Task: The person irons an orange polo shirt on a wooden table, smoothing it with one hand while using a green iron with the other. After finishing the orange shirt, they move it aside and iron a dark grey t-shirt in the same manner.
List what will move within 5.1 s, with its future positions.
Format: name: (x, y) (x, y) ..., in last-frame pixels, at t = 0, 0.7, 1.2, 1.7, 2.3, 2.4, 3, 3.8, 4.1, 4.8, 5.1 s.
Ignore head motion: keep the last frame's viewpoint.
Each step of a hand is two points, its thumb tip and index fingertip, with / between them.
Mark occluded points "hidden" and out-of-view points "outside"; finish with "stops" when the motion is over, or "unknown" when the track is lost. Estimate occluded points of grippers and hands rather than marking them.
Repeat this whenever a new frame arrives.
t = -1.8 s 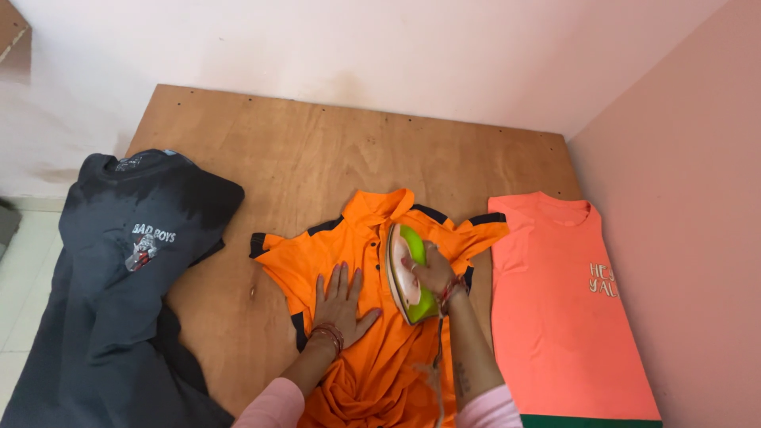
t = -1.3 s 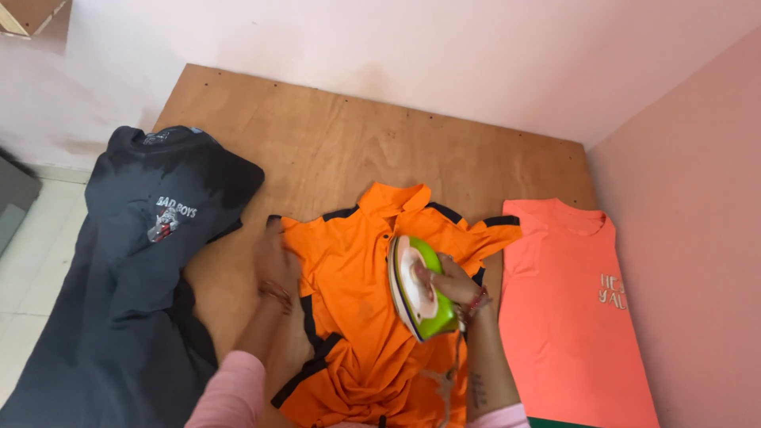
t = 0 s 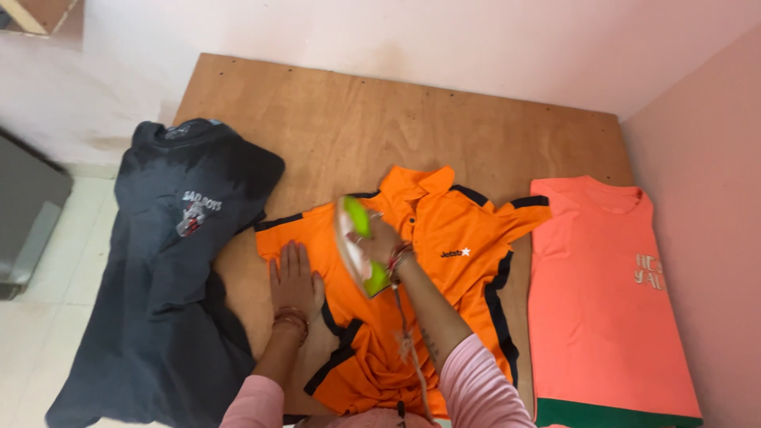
orange polo shirt: (410, 285) (382, 284) (420, 298) (393, 289) (389, 306) (389, 305) (387, 308) (370, 315) (370, 345) (454, 57) (427, 176)
green and white iron: (361, 246) (423, 313) (492, 345) (531, 339) (491, 299) (491, 286) (496, 298) (514, 315) stops
left hand: (317, 275)/(299, 246) (314, 243)/(274, 224) (420, 274)/(413, 245) (442, 309)/(441, 275) (408, 378)/(393, 374) (419, 363)/(401, 361) (370, 291)/(362, 256) (322, 238)/(287, 226) (362, 307)/(365, 294) outside (281, 163)/(282, 144)
right hand: (347, 235)/(355, 218) (411, 305)/(421, 278) (484, 329)/(498, 319) (518, 328)/(526, 315) (475, 282)/(489, 275) (475, 265)/(484, 261) (482, 277)/(493, 270) (436, 285)/(466, 256) (373, 328)/(379, 292) (697, 69)/(734, 33) (558, 241)/(563, 225)

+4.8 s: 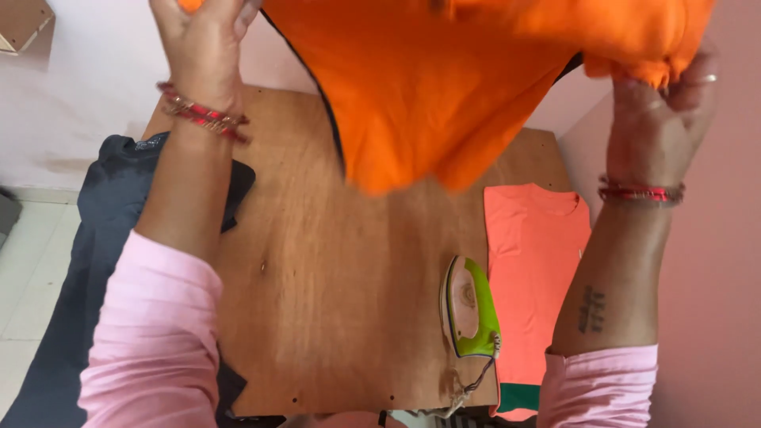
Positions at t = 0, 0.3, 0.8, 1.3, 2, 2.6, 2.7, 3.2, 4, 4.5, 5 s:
orange polo shirt: (422, 71) (400, 181) (384, 184) (368, 191) (369, 195) (371, 196) (373, 199) (368, 205) (368, 206) (368, 222) (370, 223)
green and white iron: (470, 309) (470, 309) (470, 309) (470, 309) (472, 304) (430, 327) (432, 323) (413, 304) (432, 333) (435, 325) (408, 274)
left hand: (235, 2)/outside (258, 167)/(259, 149) (329, 252)/(309, 247) (261, 225)/(253, 231) (424, 324)/(426, 294) (397, 361)/(402, 347) (393, 357)/(393, 351) (369, 335)/(365, 306) (356, 318)/(360, 307) (389, 343)/(389, 321) (367, 344)/(364, 311)
right hand: (623, 84)/(649, 55) (520, 241)/(523, 226) (430, 305)/(430, 273) (429, 343)/(435, 331) (473, 307)/(478, 287) (431, 333)/(435, 309) (428, 324)/(434, 300) (405, 298)/(413, 291) (431, 328)/(442, 308) (433, 323)/(440, 306) (397, 264)/(403, 264)

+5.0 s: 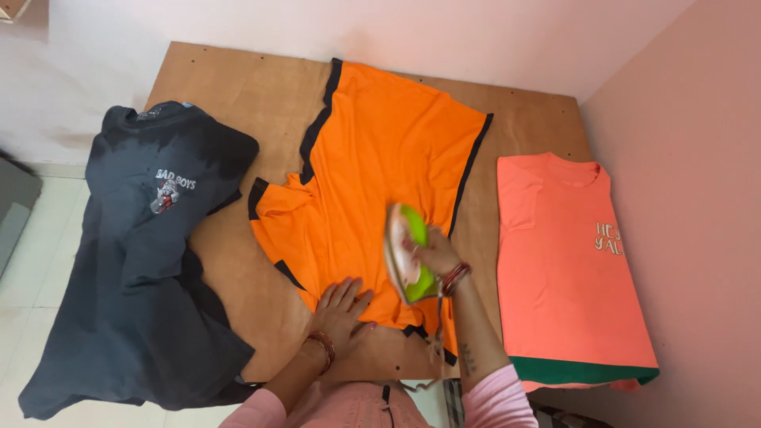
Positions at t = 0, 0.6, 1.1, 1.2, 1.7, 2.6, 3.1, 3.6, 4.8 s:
orange polo shirt: (371, 202) (376, 212) (386, 232) (384, 233) (374, 230) (376, 240) (377, 247) (373, 266) (376, 268)
green and white iron: (410, 253) (445, 253) (452, 294) (429, 290) (391, 247) (447, 233) (430, 256) (430, 228) (423, 230)
left hand: (372, 324)/(368, 291) (383, 328)/(372, 315) (328, 267)/(313, 246) (313, 265)/(302, 255) (291, 284)/(279, 281) (379, 290)/(376, 266) (390, 301)/(383, 287) (380, 335)/(373, 327) (373, 287)/(358, 252)
right hand: (401, 244)/(406, 243) (445, 244)/(456, 236) (450, 290)/(452, 284) (427, 289)/(429, 282) (391, 243)/(402, 229) (445, 225)/(453, 222) (424, 256)/(433, 247) (430, 221)/(439, 217) (419, 221)/(422, 221)

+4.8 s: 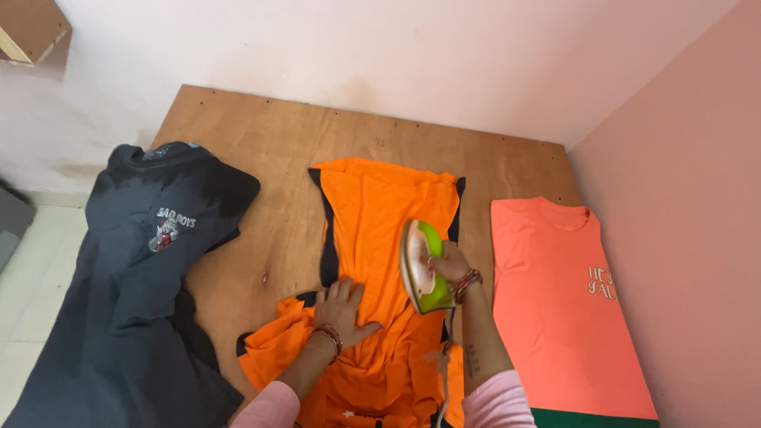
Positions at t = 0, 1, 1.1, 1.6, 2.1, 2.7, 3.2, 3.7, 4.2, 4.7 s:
orange polo shirt: (378, 303) (374, 321) (371, 325) (363, 315) (346, 332) (344, 345) (450, 223) (599, 237) (543, 273) (548, 272)
green and white iron: (426, 266) (399, 271) (382, 282) (471, 258) (464, 302) stops
left hand: (375, 323)/(361, 286) (367, 318)/(361, 298) (360, 321)/(361, 303) (346, 322)/(346, 313) (296, 326)/(292, 329) (320, 334)/(308, 326) (394, 154)/(370, 94) (545, 298)/(532, 284) (496, 375)/(499, 367) (516, 369)/(520, 351)
right hand: (422, 257)/(424, 257) (394, 267)/(398, 264) (383, 278)/(388, 266) (469, 245)/(476, 247) (459, 303)/(476, 283) (355, 324)/(371, 314) (631, 203)/(651, 186) (748, 316)/(749, 304) (591, 352)/(615, 345) (628, 337)/(631, 326)

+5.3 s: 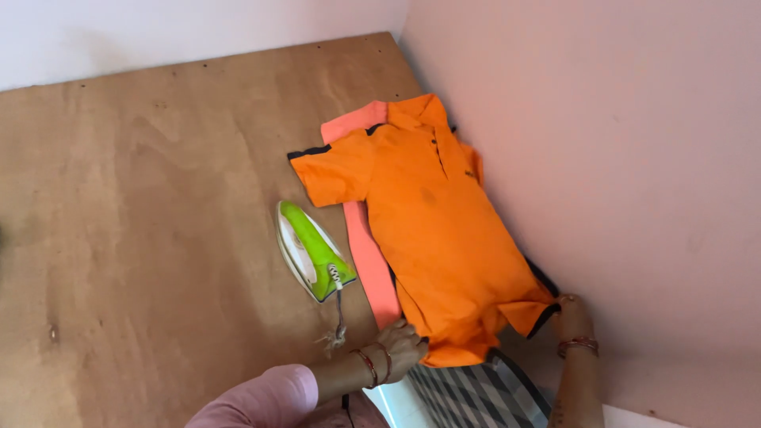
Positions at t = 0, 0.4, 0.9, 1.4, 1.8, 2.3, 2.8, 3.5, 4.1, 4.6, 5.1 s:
orange polo shirt: (440, 232) (443, 232) (438, 204) (420, 198) (407, 200) (408, 200) (406, 197) (410, 205) (411, 196) stops
left hand: (407, 359)/(420, 346) (419, 388)/(424, 368) (351, 175)/(339, 162) (328, 146)/(316, 141) (285, 151)/(276, 149) (329, 191)/(324, 145) (317, 183)/(300, 132) (290, 160)/(281, 139) (279, 196)/(259, 177) (273, 207)/(245, 182) (275, 204)/(247, 177)
right hand: (558, 310)/(556, 294) (541, 305)/(546, 285) (391, 307)/(413, 284) (402, 285)/(400, 267) (362, 290)/(366, 277) (399, 347)/(393, 316) (381, 286)/(415, 258) (359, 302)/(368, 269) (434, 258)/(462, 235) (417, 155)/(448, 134) (394, 113)/(417, 102)

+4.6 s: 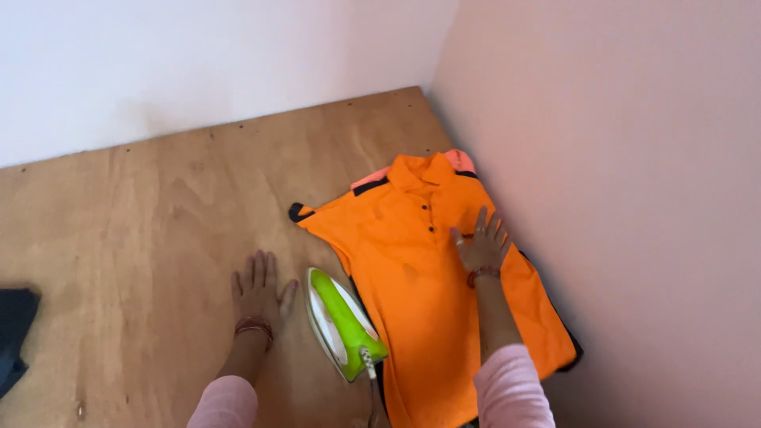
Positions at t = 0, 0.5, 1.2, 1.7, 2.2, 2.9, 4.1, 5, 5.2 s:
green and white iron: (342, 327) (342, 327) (309, 358) outside outside stops
dark grey printed t-shirt: (14, 333) (14, 333) (14, 333) (14, 333) (14, 333) outside outside outside outside
left hand: (294, 282)/(267, 252) (296, 281)/(270, 249) (287, 290)/(266, 262) outside/(261, 391) outside/(115, 416) outside outside outside outside
right hand: (452, 229)/(487, 208) (429, 180)/(454, 167) (331, 371)/(350, 321) (440, 410)/(456, 363) (388, 401)/(388, 360) outside/(334, 396) outside/(334, 399) outside/(383, 390) (370, 385)/(390, 350)

